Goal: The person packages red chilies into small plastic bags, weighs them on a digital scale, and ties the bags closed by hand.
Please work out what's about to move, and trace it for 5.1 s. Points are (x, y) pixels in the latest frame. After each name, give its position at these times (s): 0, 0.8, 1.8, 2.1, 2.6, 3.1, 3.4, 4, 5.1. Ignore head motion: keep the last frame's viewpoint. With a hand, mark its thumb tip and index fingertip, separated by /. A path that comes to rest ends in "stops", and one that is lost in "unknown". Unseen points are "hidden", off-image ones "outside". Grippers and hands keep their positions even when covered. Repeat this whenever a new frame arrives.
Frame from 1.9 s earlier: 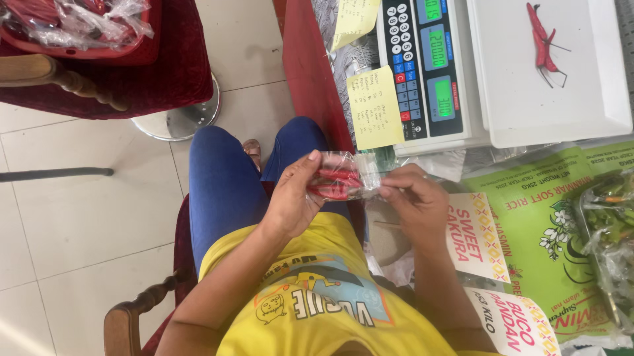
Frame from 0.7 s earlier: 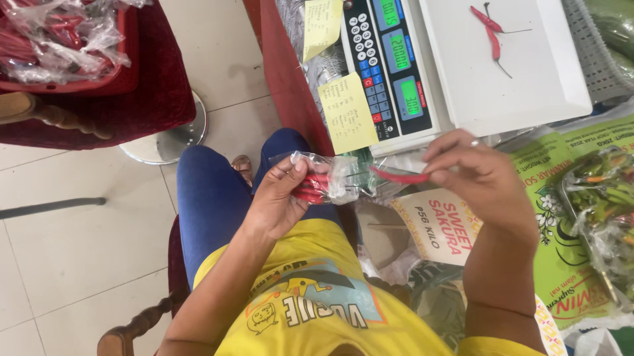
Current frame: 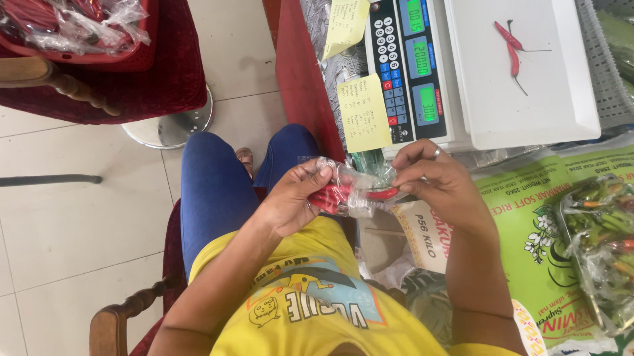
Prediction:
small clear plastic bag of red chilies: (340, 191) (338, 189) (328, 184) (336, 190) (341, 194) (322, 186) (320, 177) (320, 172) (316, 187)
long red chili: (513, 60) (513, 60) (375, 186) hidden hidden hidden hidden hidden hidden
short red chili: (508, 37) (508, 37) (508, 37) (508, 37) (508, 37) (508, 37) (520, 28) (503, 29) (345, 177)
left hand: (325, 167)/(338, 173) (326, 169)/(329, 173) (317, 163)/(326, 166) (328, 178)/(333, 168) (340, 187)/(341, 181) (321, 170)/(322, 171) (306, 158)/(310, 158) (304, 153)/(312, 153) (304, 166)/(315, 164)
right hand: (399, 191)/(395, 185) (443, 147)/(449, 135) (399, 198)/(401, 192) (371, 197)/(370, 187) (367, 196)/(362, 179) (501, 93)/(501, 84) (534, 53)/(532, 51) (533, 65)/(528, 59) (385, 185)/(378, 180)

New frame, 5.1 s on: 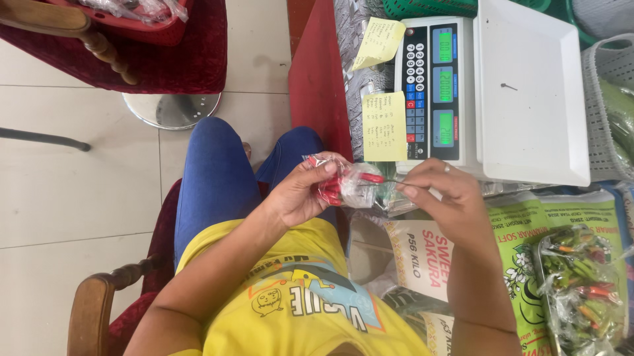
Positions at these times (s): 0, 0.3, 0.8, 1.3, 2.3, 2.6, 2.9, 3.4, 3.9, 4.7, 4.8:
small clear plastic bag of red chilies: (340, 184) (343, 189) (334, 191) (327, 183) (314, 167) (328, 168) (324, 177) (292, 207) (285, 200) (293, 201) (291, 194)
left hand: (332, 162)/(342, 162) (349, 185)/(351, 173) (336, 186)/(335, 181) (312, 171)/(310, 168) (300, 167)/(297, 159) (321, 196)/(328, 171) (314, 181)/(322, 173) (252, 148)/(237, 152) (178, 160)/(168, 143) (269, 198)/(258, 185) (238, 159)/(208, 155)
right hand: (409, 191)/(403, 185) (386, 190)/(384, 185) (353, 200)/(358, 190) (453, 201)/(466, 195) (431, 142)/(424, 139) (327, 187)/(329, 180) (306, 204)/(313, 152) (290, 211)/(291, 208) (301, 198)/(301, 202) (304, 204)/(302, 201) (311, 203)/(309, 203)

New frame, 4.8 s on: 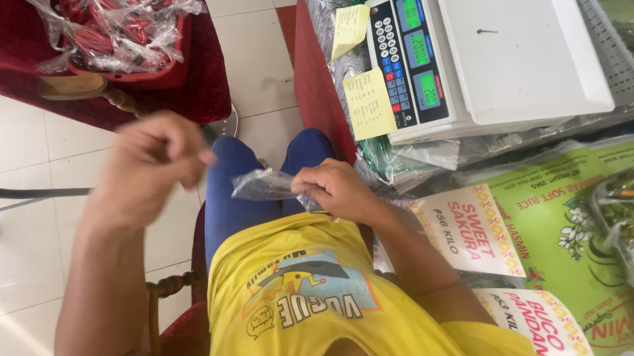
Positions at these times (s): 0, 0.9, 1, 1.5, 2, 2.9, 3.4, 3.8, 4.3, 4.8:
small clear plastic bag of red chilies: (282, 188) (281, 203) (285, 204) (286, 199) (287, 206) (294, 203) (291, 147) (295, 154) (248, 167) (254, 134)
left hand: (210, 159)/(184, 160) (256, 204)/(288, 194) (236, 217)/(280, 205) (274, 203)/(273, 192) (279, 203)/(270, 192) (295, 187)/(294, 184) (319, 170)/(317, 157) (322, 158)/(324, 162) (212, 106)/(239, 135) (281, 152)/(263, 108)
right hand: (302, 192)/(301, 193) (296, 196)/(291, 192) (303, 198)/(294, 196) (293, 204)/(293, 193) (291, 207)/(298, 201) (283, 210)/(291, 193) (262, 154)/(262, 137) (267, 146)/(271, 146) (293, 177)/(273, 105) (284, 157)/(282, 153)

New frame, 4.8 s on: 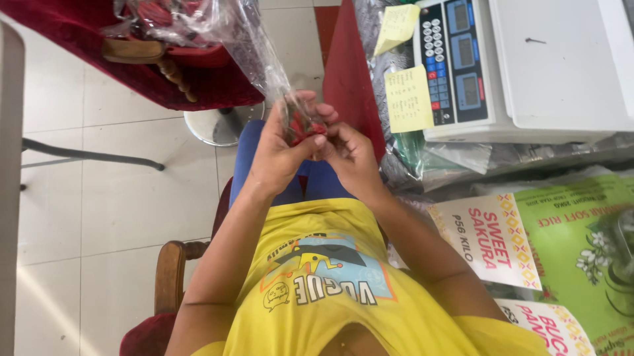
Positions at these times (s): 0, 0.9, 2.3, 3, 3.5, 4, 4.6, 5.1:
small clear plastic bag of red chilies: (295, 117) (319, 117) (353, 131) (341, 129) (267, 154) (319, 137) (319, 185) (349, 208)
left hand: (321, 136)/(309, 92) (322, 146)/(325, 142) (339, 180)/(350, 139) (357, 131)/(357, 147) (217, 87)/(249, 117) (317, 169)/(314, 172) (317, 180)/(323, 171) (341, 228)/(353, 223)
right hand: (319, 143)/(317, 139) (334, 143)/(346, 113) (364, 88)/(356, 97) (346, 66)/(337, 65) (301, 166)/(296, 157) (311, 189)/(282, 173) (337, 209)/(344, 201) (359, 192)/(355, 191)

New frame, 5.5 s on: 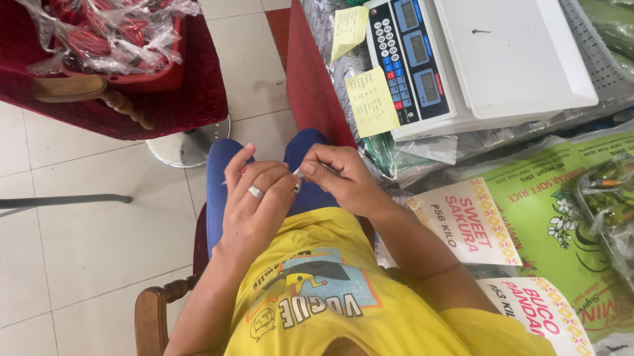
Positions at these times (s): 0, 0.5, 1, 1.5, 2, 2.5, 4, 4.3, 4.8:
small clear plastic bag of red chilies: (297, 178) (271, 169) (282, 168) (310, 227) (316, 212) (313, 194) (298, 189) (282, 195) (278, 177)
left hand: (295, 184)/(291, 180) (258, 169)/(258, 167) (271, 175)/(267, 168) (297, 180)/(302, 185) (313, 235)/(322, 229) (324, 200)/(322, 187) (288, 187)/(287, 183) (260, 184)/(261, 187) (261, 192)/(261, 188)
right hand: (305, 168)/(307, 180) (265, 191)/(269, 175) (274, 174)/(277, 166) (288, 152)/(288, 149) (328, 217)/(339, 202) (320, 197)/(322, 190) (305, 184)/(304, 202) (285, 213)/(289, 190) (281, 198)/(285, 181)

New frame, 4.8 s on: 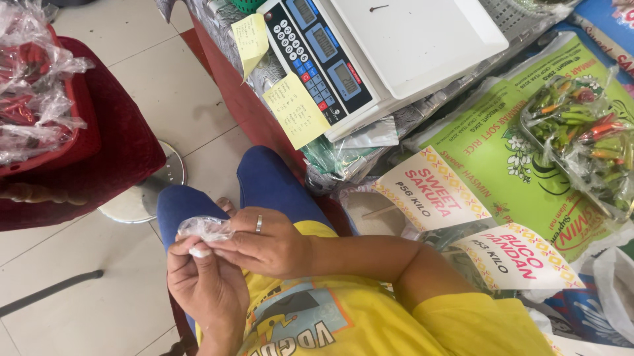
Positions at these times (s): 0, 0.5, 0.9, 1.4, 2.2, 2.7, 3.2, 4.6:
small clear plastic bag of red chilies: (204, 235) (182, 245) (173, 233) (173, 234) (178, 232) (186, 255) (242, 240) outside
left hand: (200, 248)/(198, 244) (187, 249)/(183, 249) (182, 236)/(185, 240) (194, 232)/(187, 234) (183, 234)/(182, 239) (177, 234)/(168, 244) (266, 239)/(263, 251) outside
right hand: (218, 253)/(213, 237) (197, 249)/(203, 240) (190, 238)/(190, 229) (200, 231)/(191, 222) (192, 241)/(195, 238) (197, 258)/(194, 254) (261, 177)/(257, 178) (409, 102)/(378, 99)

